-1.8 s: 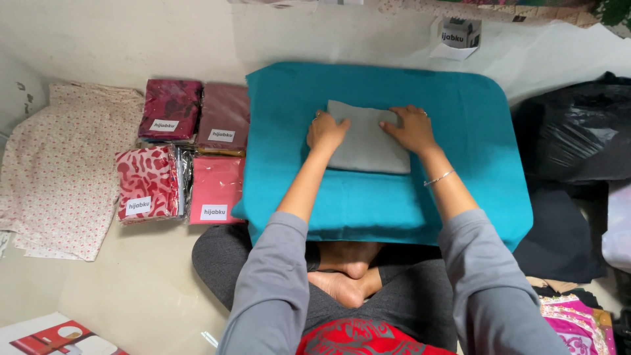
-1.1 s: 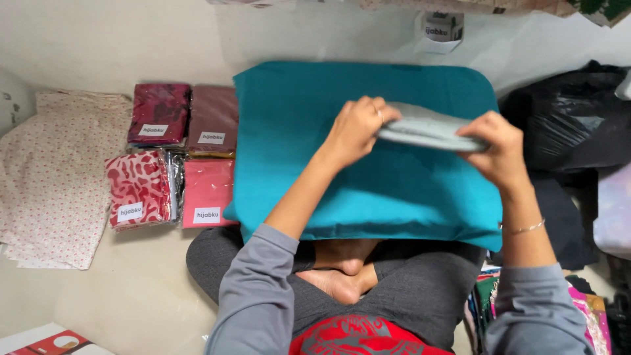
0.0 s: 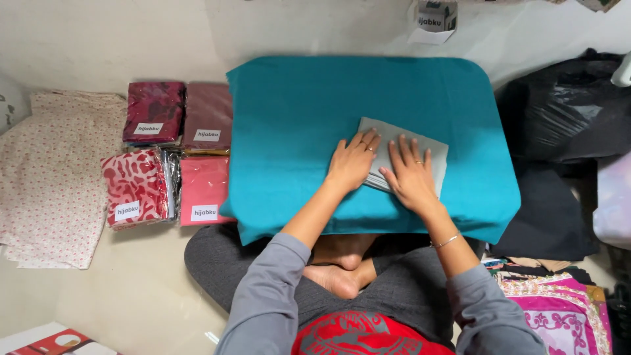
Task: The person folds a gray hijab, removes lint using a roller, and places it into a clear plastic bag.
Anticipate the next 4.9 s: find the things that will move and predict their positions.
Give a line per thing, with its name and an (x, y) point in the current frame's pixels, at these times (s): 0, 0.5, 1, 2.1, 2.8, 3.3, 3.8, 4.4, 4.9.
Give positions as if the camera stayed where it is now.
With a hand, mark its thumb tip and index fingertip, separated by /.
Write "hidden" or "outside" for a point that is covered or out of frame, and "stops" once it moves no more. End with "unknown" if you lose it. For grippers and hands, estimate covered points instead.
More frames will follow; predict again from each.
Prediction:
clear plastic bag: hidden hidden hidden hidden (299, 191) (302, 180) (311, 177) (316, 167) (329, 141)
left hand: (376, 153)/(379, 137) (358, 82)/(356, 47) outside unknown
right hand: (381, 169)/(390, 142) (403, 171)/(419, 145) (403, 169)/(419, 144) (402, 170)/(418, 148) (370, 176)/(333, 148) (374, 156)/(356, 157) (372, 161)/(373, 160) (377, 154)/(382, 150) (387, 139)/(386, 134)

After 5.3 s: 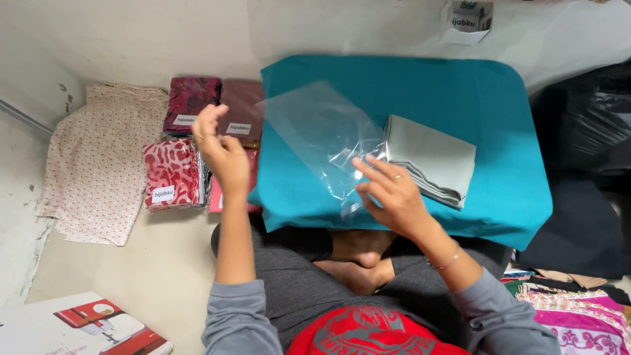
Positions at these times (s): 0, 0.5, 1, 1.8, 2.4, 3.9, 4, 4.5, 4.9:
folded gray hijab: (428, 161) (428, 161) (432, 157) (428, 151) (422, 159) (376, 195) (378, 194) (379, 175) (379, 175)
clear plastic bag: (323, 145) (311, 142) (311, 142) (311, 142) (306, 147) (333, 155) (335, 153) (322, 124) (316, 126)
left hand: (233, 138)/(234, 111) (326, 181)/(324, 162) (394, 176)/(413, 158) (395, 144)/(399, 131) (321, 185)/(317, 185) (378, 192)/(370, 180) (359, 183)/(331, 168) (346, 150)/(346, 149) (339, 151)/(341, 151)
right hand: (360, 188)/(358, 188) (400, 189)/(397, 165) (429, 193)/(424, 173) (420, 161)/(428, 149) (422, 166)/(430, 154) (381, 200)/(380, 190) (381, 197)/(381, 187) (369, 188)/(370, 179) (352, 208)/(357, 164)

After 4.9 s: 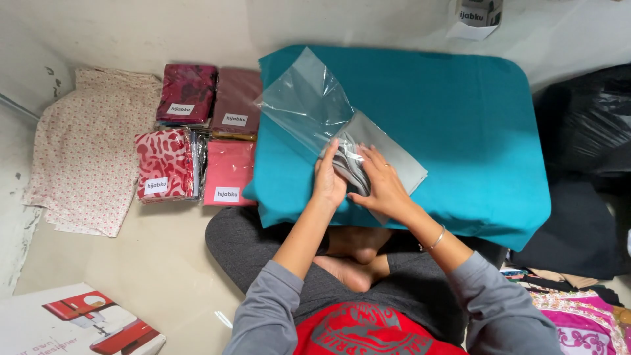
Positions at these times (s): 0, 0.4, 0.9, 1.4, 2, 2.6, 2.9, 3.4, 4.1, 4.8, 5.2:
folded gray hijab: (378, 163) (377, 163) (387, 159) (388, 167) (378, 172) (369, 164) (360, 155) (361, 163) stops
clear plastic bag: (314, 110) (314, 110) (324, 93) (325, 103) (319, 131) (332, 136) (333, 138) (333, 147) (338, 142) (342, 145) (345, 146)
left hand: (337, 138)/(339, 138) (344, 143)/(343, 144) (356, 135)/(360, 136) (359, 139)/(359, 143) (362, 155)/(348, 155) (370, 163)/(354, 167) (371, 166)/(356, 171) (388, 201)/(384, 221) (395, 166)/(399, 150) (397, 166)/(402, 148) (408, 168)/(416, 157)
right hand: (349, 196)/(355, 152) (348, 199)/(337, 173) (424, 176)/(426, 163) (413, 181)/(409, 173) (397, 175)/(403, 158) (390, 166)/(396, 155) (380, 159)/(384, 149) (374, 164)/(382, 149) (394, 173)/(399, 166) (392, 173)/(398, 169) (396, 180)/(398, 180)

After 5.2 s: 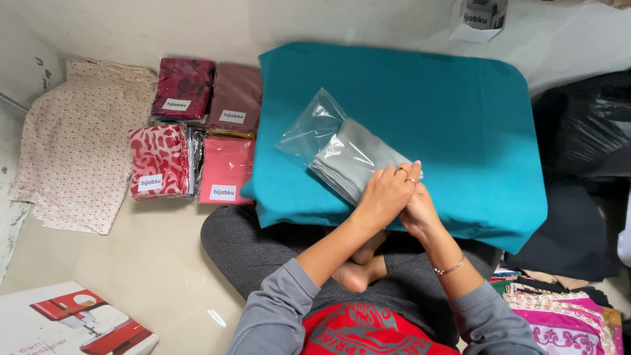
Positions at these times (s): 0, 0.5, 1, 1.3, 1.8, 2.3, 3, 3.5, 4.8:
folded gray hijab: (364, 168) (366, 164) (366, 163) (368, 170) (363, 168) (361, 170) (362, 169) (359, 156) (346, 148)
left hand: (408, 176)/(416, 165) (409, 177)/(422, 169) (395, 184)/(415, 171) (361, 211)/(367, 190) (361, 209)/(367, 191) (355, 213)/(352, 198) (352, 220)/(345, 205) (354, 218)/(350, 207) (393, 221)/(377, 190)
right hand: (394, 186)/(395, 186) (397, 184)/(397, 189) (399, 179)/(400, 189) (403, 201)/(405, 209) (373, 208)/(365, 193) (347, 209)/(339, 176) (347, 202)/(335, 171) (344, 183)/(331, 154) (362, 187)/(353, 166)

